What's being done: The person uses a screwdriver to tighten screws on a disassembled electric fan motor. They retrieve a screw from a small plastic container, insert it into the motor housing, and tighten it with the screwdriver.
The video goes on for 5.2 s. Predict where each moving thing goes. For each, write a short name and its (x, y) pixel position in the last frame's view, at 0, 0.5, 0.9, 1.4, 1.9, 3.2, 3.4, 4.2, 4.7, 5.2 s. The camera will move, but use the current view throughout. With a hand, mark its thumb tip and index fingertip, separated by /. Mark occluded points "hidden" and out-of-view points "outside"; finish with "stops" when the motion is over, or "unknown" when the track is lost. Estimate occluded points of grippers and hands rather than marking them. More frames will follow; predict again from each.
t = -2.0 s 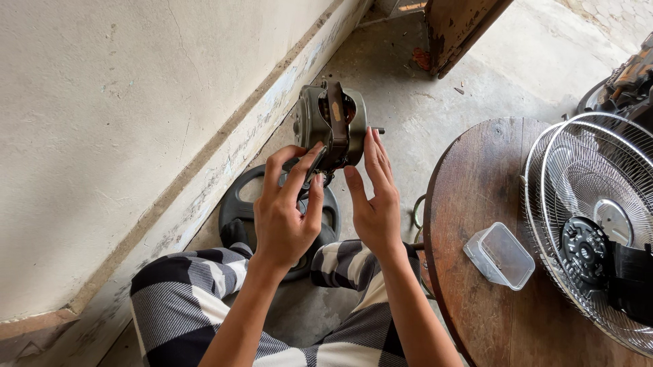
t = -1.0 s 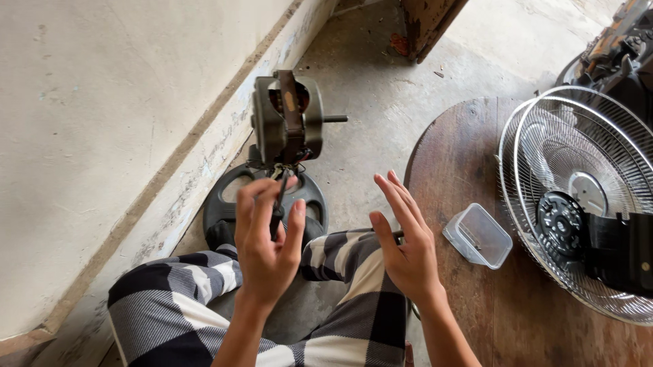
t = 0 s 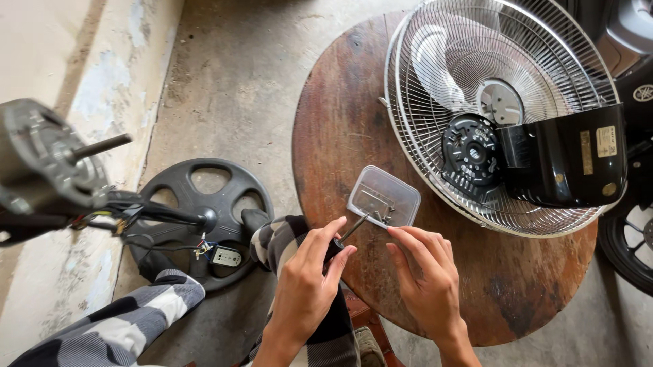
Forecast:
black-handled screwdriver: (338, 243) (346, 230) (345, 235) (350, 238) (352, 238) outside outside outside outside outside
silver screw: hidden hidden hidden hidden hidden outside outside (212, 363) (200, 356) (193, 359)
left hand: (352, 252)/(341, 221) (359, 234)/(346, 214) (357, 239)/(346, 218) (362, 243)/(352, 219) (364, 244)/(354, 222) outside outside outside/(209, 360) outside/(191, 354) outside/(178, 364)
right hand: (391, 247)/(393, 228) (384, 229)/(386, 214) (376, 237)/(378, 223) (374, 241)/(377, 231) (381, 242)/(383, 235) outside outside (223, 364)/(221, 338) (214, 352)/(210, 334) (210, 359)/(208, 339)

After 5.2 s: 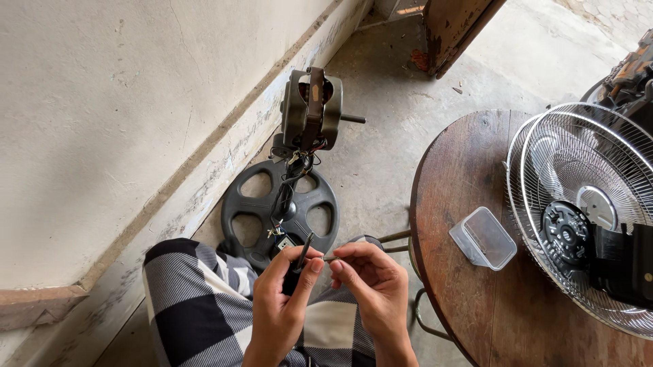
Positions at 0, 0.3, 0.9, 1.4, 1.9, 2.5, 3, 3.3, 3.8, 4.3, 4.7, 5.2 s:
black-handled screwdriver: (297, 267) (294, 268) (295, 257) (293, 256) (289, 252) (290, 270) (303, 270) (302, 273) (296, 254) (297, 240) (303, 226) (302, 230)
silver screw: (329, 259) (326, 260) (325, 251) (326, 246) (319, 247) (323, 258) (335, 264) (334, 263) (328, 245) (328, 234) (334, 223) (334, 225)
left hand: (317, 260)/(317, 259) (312, 260)/(315, 260) (319, 257)/(317, 243) (317, 252)/(314, 247) (312, 249)/(309, 240) (315, 268)/(311, 256) (325, 273)/(323, 253) (327, 276)/(324, 254) (321, 254)/(318, 238) (319, 239)/(317, 232) (323, 223)/(321, 218) (324, 230)/(322, 219)
right hand: (337, 265)/(337, 251) (339, 262)/(335, 253) (338, 257)/(338, 246) (333, 253)/(334, 235) (330, 253)/(327, 242) (337, 266)/(333, 251) (348, 275)/(342, 260) (349, 270)/(345, 255) (339, 253)/(340, 236) (337, 242)/(341, 222) (341, 232)/(347, 216) (343, 233)/(351, 216)

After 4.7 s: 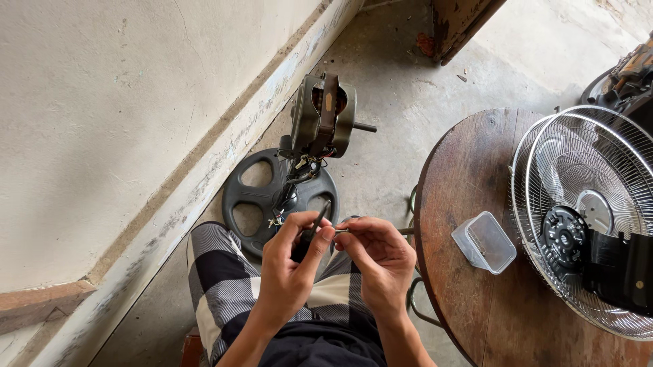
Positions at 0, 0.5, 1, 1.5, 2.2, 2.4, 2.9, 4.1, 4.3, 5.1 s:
black-handled screwdriver: (309, 232) (309, 238) (309, 241) (306, 246) (304, 246) (305, 243) (304, 244) (276, 214) (271, 186) (291, 154)
silver screw: (340, 230) (340, 232) (340, 239) (339, 240) (338, 238) (337, 239) (339, 237) (343, 215) (349, 186) (347, 140)
left hand: (329, 231)/(327, 225) (331, 239)/(328, 226) (327, 240)/(324, 229) (326, 245)/(323, 236) (327, 247)/(322, 232) (326, 242)/(323, 236) (330, 249)/(330, 235) (299, 211)/(299, 207) (292, 181)/(291, 176) (313, 150)/(314, 141)
right hand: (346, 239)/(352, 223) (348, 240)/(356, 224) (345, 246)/(352, 231) (345, 248)/(353, 234) (347, 247)/(355, 234) (342, 250)/(350, 237) (349, 245)/(355, 236) (354, 224)/(357, 208) (359, 195)/(361, 182) (354, 146)/(359, 136)

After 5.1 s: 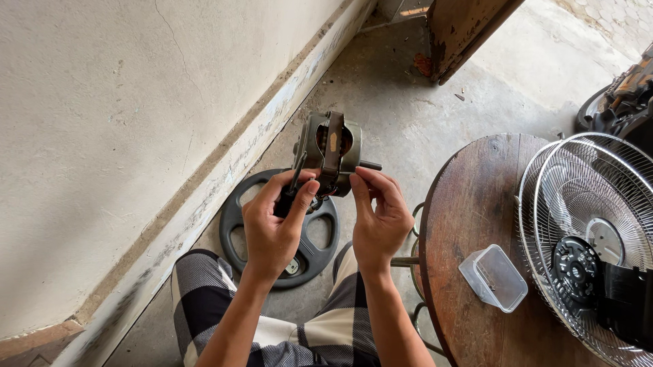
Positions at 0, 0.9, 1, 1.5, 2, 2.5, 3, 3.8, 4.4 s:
black-handled screwdriver: (290, 192) (304, 197) (300, 199) (282, 184) (291, 182) (296, 187) (294, 188) (296, 187) (309, 183)
left hand: (314, 187)/(314, 177) (324, 194)/(322, 184) (323, 196)/(318, 181) (303, 177)/(300, 161) (312, 177)/(307, 170) (315, 181)/(309, 169) (315, 181)/(308, 169) (316, 179)/(312, 164) (325, 176)/(325, 158)
right hand: (355, 180)/(360, 169) (349, 175)/(352, 165) (348, 177)/(354, 165) (341, 181)/(347, 167) (348, 172)/(351, 167) (347, 175)/(350, 170) (348, 182)/(351, 170) (347, 174)/(350, 166) (346, 174)/(349, 166)

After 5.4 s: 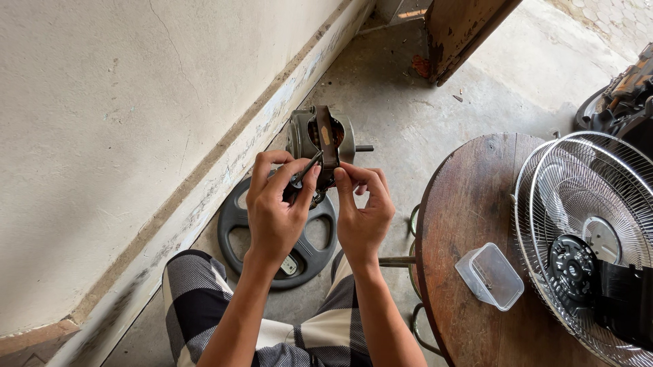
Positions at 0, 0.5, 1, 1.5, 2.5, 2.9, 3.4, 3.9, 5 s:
black-handled screwdriver: (298, 180) (293, 178) (291, 176) (288, 171) (285, 170) stops
left hand: (317, 168)/(310, 161) (314, 170)/(309, 160) (311, 169)/(306, 161) (313, 167)/(296, 156) (315, 167)/(296, 155) (311, 168)/(294, 156) (313, 167)/(295, 156) (314, 164)/(294, 153) (316, 166)/(295, 149)

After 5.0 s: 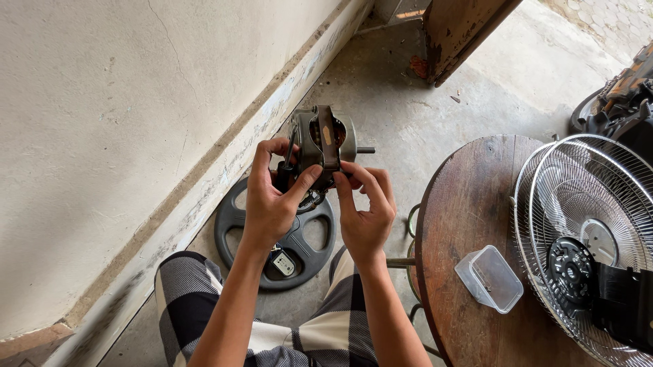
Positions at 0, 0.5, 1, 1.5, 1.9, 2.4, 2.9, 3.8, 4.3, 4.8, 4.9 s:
black-handled screwdriver: (285, 167) (283, 166) (282, 168) (279, 162) (279, 168) (277, 192) (309, 216) (360, 207) (370, 172) stops
left hand: (318, 168)/(296, 151) (316, 165)/(296, 150) (314, 169)/(293, 149) (315, 163)/(295, 152) (304, 170)/(293, 158) (286, 192)/(292, 178) (319, 216)/(314, 199) (317, 196)/(313, 189) (309, 162)/(303, 156) stops
right hand: (336, 176)/(344, 163) (335, 176)/(342, 163) (335, 175)/(341, 163) (335, 175)/(341, 162) (335, 176)/(342, 163) (342, 193)/(342, 182) (326, 229)/(327, 214) (359, 222)/(362, 205) (378, 183)/(382, 168) stops

